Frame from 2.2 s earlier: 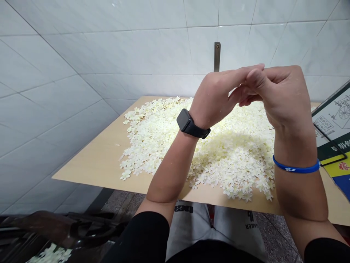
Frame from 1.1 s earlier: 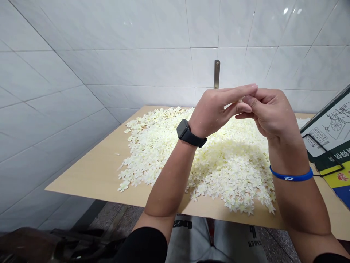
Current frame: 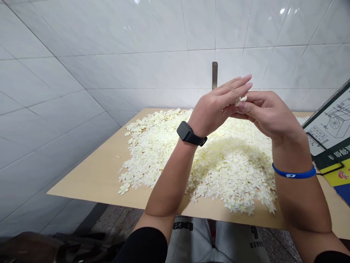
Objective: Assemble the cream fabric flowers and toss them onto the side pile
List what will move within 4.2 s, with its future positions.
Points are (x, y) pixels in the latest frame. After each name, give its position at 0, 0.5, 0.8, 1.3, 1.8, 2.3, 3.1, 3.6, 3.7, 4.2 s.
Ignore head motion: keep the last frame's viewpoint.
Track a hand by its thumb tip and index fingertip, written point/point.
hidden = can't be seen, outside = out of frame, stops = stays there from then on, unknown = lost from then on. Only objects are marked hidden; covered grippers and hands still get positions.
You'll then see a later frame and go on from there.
small stack of cream fabric flowers: (243, 99) (242, 98) (241, 97) (241, 97) (242, 100) hidden hidden hidden (235, 100) (236, 117)
left hand: (235, 100)/(262, 85) (237, 102)/(259, 83) (242, 104)/(260, 90) (233, 95)/(251, 91) (235, 103)/(248, 95) (238, 105)/(255, 92) (240, 101)/(254, 98) (241, 102)/(252, 92) (244, 106)/(254, 87) (237, 122)/(240, 113)
right hand: (238, 103)/(234, 109) (236, 93)/(234, 108) (238, 95)/(236, 104) (244, 87)/(233, 100) (240, 96)/(235, 106) (235, 96)/(235, 106) (243, 97)/(234, 109) (237, 96)/(234, 105) (235, 97)/(235, 104) (237, 117)/(238, 117)

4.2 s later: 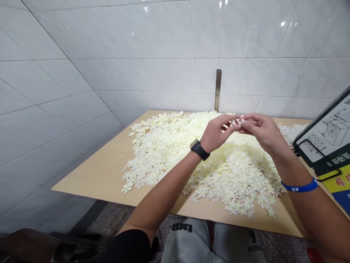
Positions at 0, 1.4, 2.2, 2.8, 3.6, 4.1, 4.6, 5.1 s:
small stack of cream fabric flowers: (238, 121) (238, 149) (236, 147) (239, 149) stops
left hand: (240, 126)/(242, 118) (237, 153)/(241, 144) (237, 152)/(238, 143) (238, 155)/(240, 145) (239, 155)/(241, 145) stops
right hand: (240, 122)/(241, 121) (242, 149)/(238, 151) (247, 144)/(247, 144) (241, 149)/(239, 150) (240, 149)/(240, 151) stops

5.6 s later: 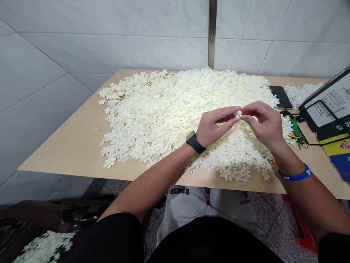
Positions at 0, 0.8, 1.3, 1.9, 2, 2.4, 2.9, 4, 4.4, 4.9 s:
right hand: (240, 115)/(242, 115) (245, 114)/(243, 119) (240, 114)/(242, 116) (241, 117)/(240, 121) (241, 116)/(240, 121) (242, 116)/(240, 120) (247, 111)/(249, 117) (243, 115)/(240, 120) (243, 116)/(241, 120) (242, 116)/(243, 121)

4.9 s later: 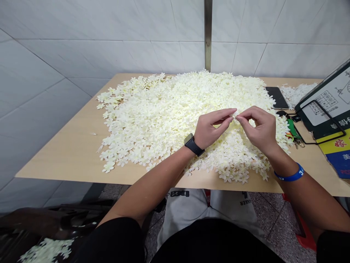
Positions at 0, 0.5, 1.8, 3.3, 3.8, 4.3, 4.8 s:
right hand: (239, 118)/(239, 123) (246, 112)/(246, 118) (239, 117)/(237, 122) (235, 119)/(235, 122) (237, 118)/(236, 124) (241, 117)/(242, 123) (236, 118)/(237, 121)

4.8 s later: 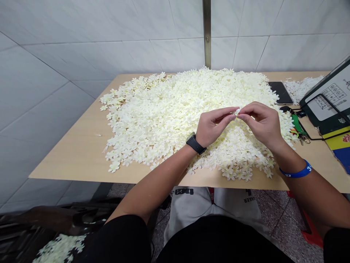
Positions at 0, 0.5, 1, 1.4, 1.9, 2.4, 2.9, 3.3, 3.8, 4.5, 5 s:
left hand: (236, 117)/(239, 110) (238, 119)/(240, 111) (237, 117)/(238, 112) (236, 116)/(238, 111) (233, 112)/(233, 107) (237, 117)/(237, 111) (237, 116)/(237, 112) (239, 120)/(238, 112) (239, 120)/(237, 111) (235, 117)/(237, 110) (233, 114)/(235, 108)
right hand: (238, 114)/(239, 118) (240, 114)/(240, 119) (239, 113)/(242, 120) (240, 116)/(243, 119) (242, 112)/(244, 117) (237, 114)/(239, 118) (239, 114)/(239, 119) (239, 113)/(241, 119) (241, 114)/(239, 118) (239, 114)/(240, 117) (248, 108)/(250, 117)

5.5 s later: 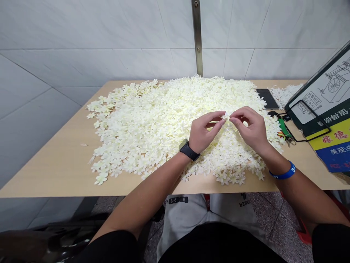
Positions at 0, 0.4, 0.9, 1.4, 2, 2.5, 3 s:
small stack of cream fabric flowers: (226, 117) (228, 118) (228, 118) (228, 120) (228, 120) (220, 118) (221, 124)
left hand: (227, 123)/(226, 114) (227, 123)/(228, 117) (227, 122)/(228, 116) (228, 123)/(227, 122) (227, 122)/(227, 123) (217, 116)/(216, 122) (221, 116)/(216, 126)
right hand: (231, 117)/(231, 120) (231, 119)/(230, 124) (232, 119)/(230, 123) (230, 119)/(229, 124) (231, 119)/(230, 124) (236, 118)/(238, 125) (222, 128)/(222, 124)

